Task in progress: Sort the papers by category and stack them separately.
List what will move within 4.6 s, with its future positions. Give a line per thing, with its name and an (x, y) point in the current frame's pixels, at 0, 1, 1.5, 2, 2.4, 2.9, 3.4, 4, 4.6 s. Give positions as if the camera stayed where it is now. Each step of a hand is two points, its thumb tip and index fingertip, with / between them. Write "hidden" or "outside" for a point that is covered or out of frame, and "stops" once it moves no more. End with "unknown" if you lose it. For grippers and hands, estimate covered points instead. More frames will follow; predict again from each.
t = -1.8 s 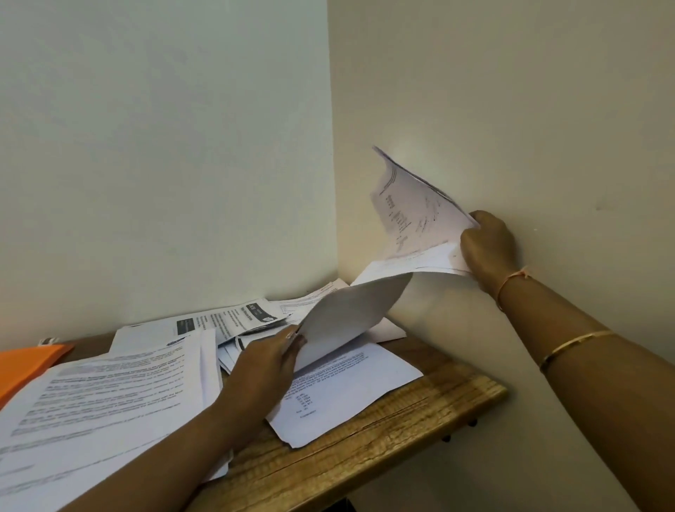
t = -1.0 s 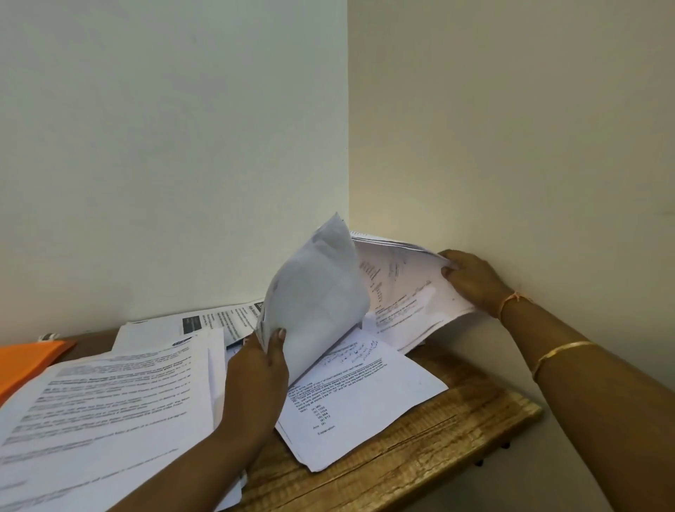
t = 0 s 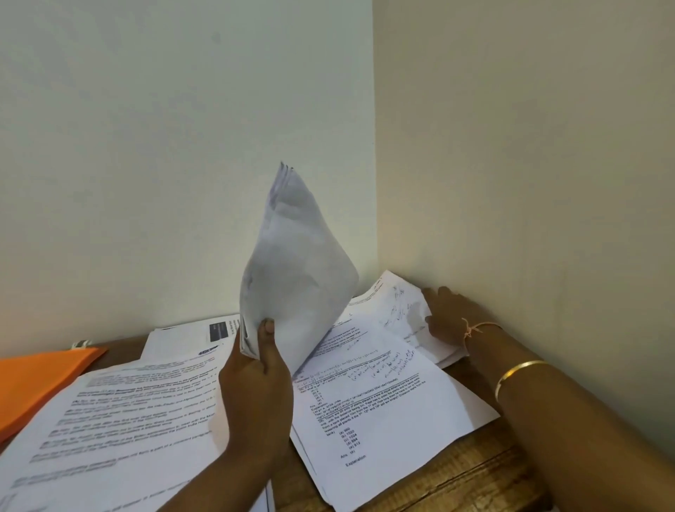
white sheets with handwritten notes: (403, 314) (327, 330) stops
stack of task sheets headed 3782: (295, 272) (366, 346) (356, 349) (370, 343) (387, 374) (391, 421) (355, 418) stops
bundle of printed question sheets: (380, 406) (380, 406) (392, 410) (405, 413) (455, 282) (411, 219) (333, 301) (277, 304) (280, 304)
question sheet with dense text: (121, 433) (121, 433) (121, 433) (121, 433) (121, 433) (121, 433) (121, 433) (142, 455) (105, 402)
left hand: (265, 320)/(264, 324) (351, 364)/(362, 348) (355, 382)/(373, 366) (349, 370)/(362, 344) (357, 408)/(378, 400) (322, 440)/(378, 426) (179, 356)/(194, 346) (116, 413)/(64, 385) (57, 339)/(40, 361)
right hand: (426, 315)/(427, 292) (410, 341)/(413, 333) unknown

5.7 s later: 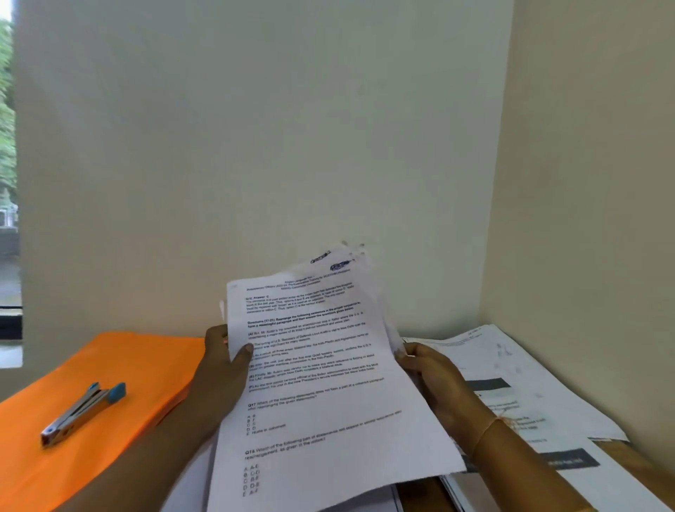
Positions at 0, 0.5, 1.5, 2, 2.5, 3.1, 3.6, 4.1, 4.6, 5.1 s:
bundle of printed question sheets: (374, 301) (386, 334) (436, 347) (438, 336) (411, 336) (367, 286) (338, 392) (398, 346) (445, 343) (436, 342)
question sheet with dense text: (322, 385) (323, 396) (428, 339) (443, 335) (425, 331) (334, 272) hidden hidden hidden hidden
number series question sheet: hidden hidden (278, 439) (262, 393) (264, 388) (321, 400) (336, 409) (398, 351) (440, 343) (431, 342)
geometry question sheet: hidden hidden hidden hidden hidden hidden hidden (308, 473) (292, 443) (288, 417)
left hand: (249, 338)/(240, 326) (250, 333)/(234, 319) (240, 377)/(218, 364) (215, 326)/(206, 341) (211, 324)/(211, 331) (250, 348)/(251, 349) (252, 356)/(258, 348) (286, 399)/(259, 379) (241, 375)/(232, 359) (236, 342)/(238, 343)
right hand: (394, 358)/(389, 359) (380, 374)/(372, 357) (465, 360)/(466, 348) (480, 353)/(479, 341) (445, 351)/(444, 342) (384, 361)/(373, 361) (378, 382)/(373, 360) (423, 348)/(437, 340) (480, 356)/(486, 339) (475, 354)/(480, 336)

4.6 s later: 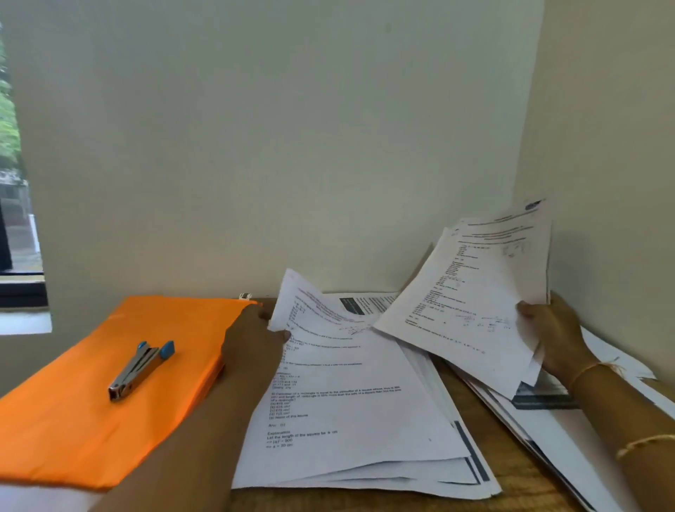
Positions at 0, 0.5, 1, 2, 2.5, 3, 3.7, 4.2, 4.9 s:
bundle of printed question sheets: (480, 296) (471, 295) (479, 284) (421, 274) (442, 284) (483, 279) (486, 280) (470, 284) (393, 344)
geometry question sheet: (343, 391) (339, 367) (327, 342) (368, 356) (442, 289) (483, 282) (480, 285) (464, 283) hidden
question sheet with handwritten calculations: hidden hidden hidden hidden (348, 397) (341, 384) (334, 331) (341, 330) (393, 344)
left hand: (287, 330)/(276, 316) (284, 297)/(282, 299) (249, 281)/(253, 305) (285, 293)/(280, 293) (301, 318)/(278, 310) (294, 347)/(263, 312) (260, 284)/(255, 284) (266, 283)/(262, 281) (324, 308)/(284, 280)
right hand: (518, 306)/(522, 290) (514, 305)/(516, 288) (524, 301)/(523, 284) (439, 294)/(408, 302) (486, 301)/(478, 295) (508, 306)/(500, 303) (529, 297)/(528, 277) (497, 300)/(496, 286) (452, 276)/(428, 298)

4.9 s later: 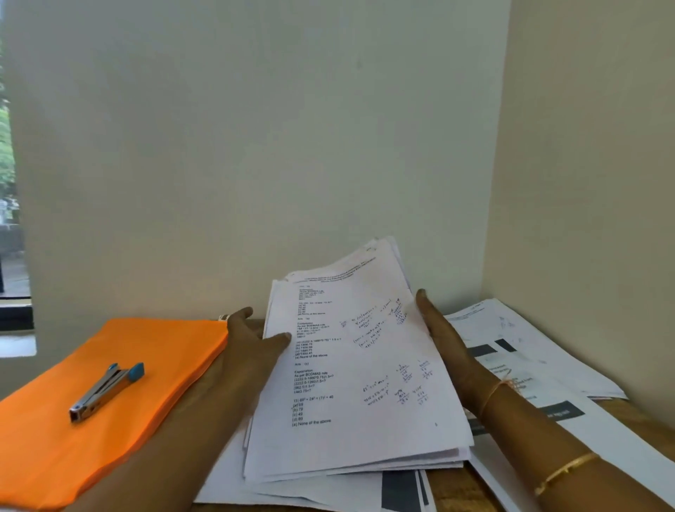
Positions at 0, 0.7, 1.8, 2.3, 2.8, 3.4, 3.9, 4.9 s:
bundle of printed question sheets: (353, 364) (377, 265) (473, 312) (460, 320) (453, 321) (439, 332) (438, 315) (328, 438)
question sheet with handwritten calculations: (353, 364) (374, 276) (473, 312) (460, 320) (453, 321) (439, 328) (438, 311) (328, 438)
Spray Bottle Refill Test sheet: hidden (305, 445) (305, 422) (303, 421) (306, 423) (291, 418) (268, 362) (276, 315)
left hand: (288, 329)/(252, 302) (312, 310)/(295, 286) (283, 380)/(266, 348) (276, 386)/(258, 364) (275, 394)/(269, 365) (256, 385)/(250, 369) (213, 321)/(215, 324) (215, 318)/(214, 313)
right hand: (410, 297)/(384, 319) (422, 286)/(417, 275) (487, 350)/(480, 341) (480, 355)/(474, 342) (461, 338)/(454, 324) (481, 352)/(468, 347) (484, 349)/(471, 342) (375, 386)/(360, 385)

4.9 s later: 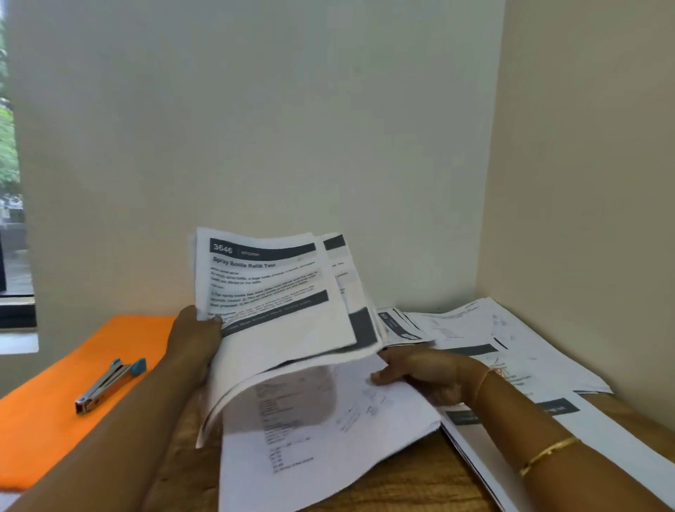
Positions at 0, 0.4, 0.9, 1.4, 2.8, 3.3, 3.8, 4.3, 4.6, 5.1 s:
bundle of printed question sheets: (322, 422) (419, 458) stops
question sheet with handwritten calculations: (322, 422) (316, 445) (316, 445) (316, 445) hidden hidden hidden hidden hidden hidden
Spray Bottle Refill Test sheet: (274, 311) (309, 329) (319, 278) (335, 295) (343, 394) (375, 353) (444, 294) (445, 291) (452, 286) (440, 287)
Heat up a Refrigerated Sandwich sheet: hidden hidden hidden hidden (229, 431) (284, 442) (292, 425) (271, 388) (273, 371) (281, 361)
left hand: (215, 315)/(214, 310) (238, 301)/(240, 305) (269, 265)/(250, 248) (301, 305)/(294, 292) (249, 347)/(253, 346) (257, 358)/(254, 351) (255, 363)/(240, 356) (241, 314)/(229, 321) (233, 291)/(224, 297) (229, 288)/(223, 291)
right hand: (370, 380)/(355, 379) (393, 299)/(369, 325) (399, 292)/(398, 272) (389, 295)/(391, 280) (391, 347)/(405, 358) (433, 338)/(428, 338) (489, 326)/(480, 316) (502, 325)/(492, 317) (510, 318)/(500, 313) (477, 325)/(473, 317)

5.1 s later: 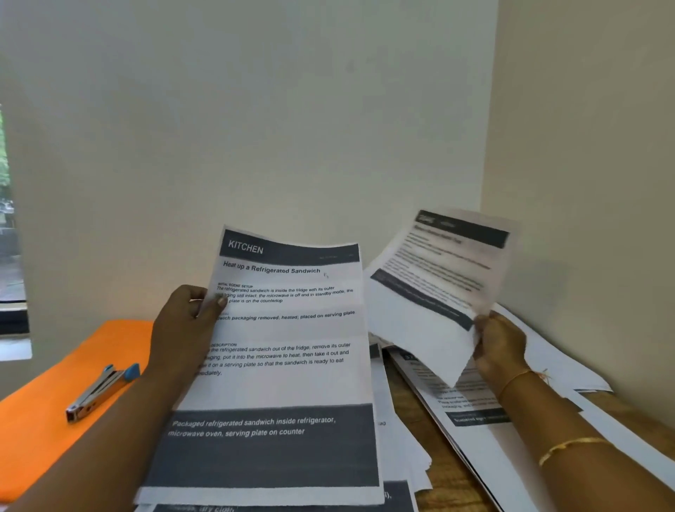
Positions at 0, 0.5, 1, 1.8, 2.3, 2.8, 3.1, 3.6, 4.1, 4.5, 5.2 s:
Spray Bottle Refill Test sheet: (438, 287) (349, 219) (424, 200) hidden hidden hidden hidden hidden hidden hidden hidden
Heat up a Refrigerated Sandwich sheet: (276, 364) (314, 361) (382, 297) (430, 300) (446, 294) (462, 292) (414, 295) hidden hidden hidden hidden
Range Hood Oil Cup Cleaning sheet: (390, 443) (390, 443) (390, 443) (297, 428) (276, 386) (280, 372) (282, 372) (310, 366) (353, 334) (382, 322) (389, 323)
Dressing Table powder compact sheet: hidden hidden hidden hidden (388, 448) (388, 448) (388, 448) (388, 448) (388, 448) (294, 439) (292, 430)
left hand: (223, 291)/(217, 294) (239, 304)/(239, 299) (256, 324)/(234, 317) (237, 375)/(218, 371) (226, 298)/(223, 301) (223, 284)/(219, 287) (224, 286)/(220, 286) (233, 296)/(232, 298) (234, 317)/(235, 321) (273, 385)/(237, 350) (244, 368)/(221, 371)
right hand: (475, 325)/(470, 316) (384, 317)/(366, 315) (430, 311)/(424, 296) (461, 318)/(462, 306) (483, 312)/(484, 302) (491, 314)/(492, 304) (444, 310)/(440, 298) (374, 310)/(350, 309) (400, 323)/(391, 309) (427, 323)/(421, 306) (430, 322)/(426, 305)

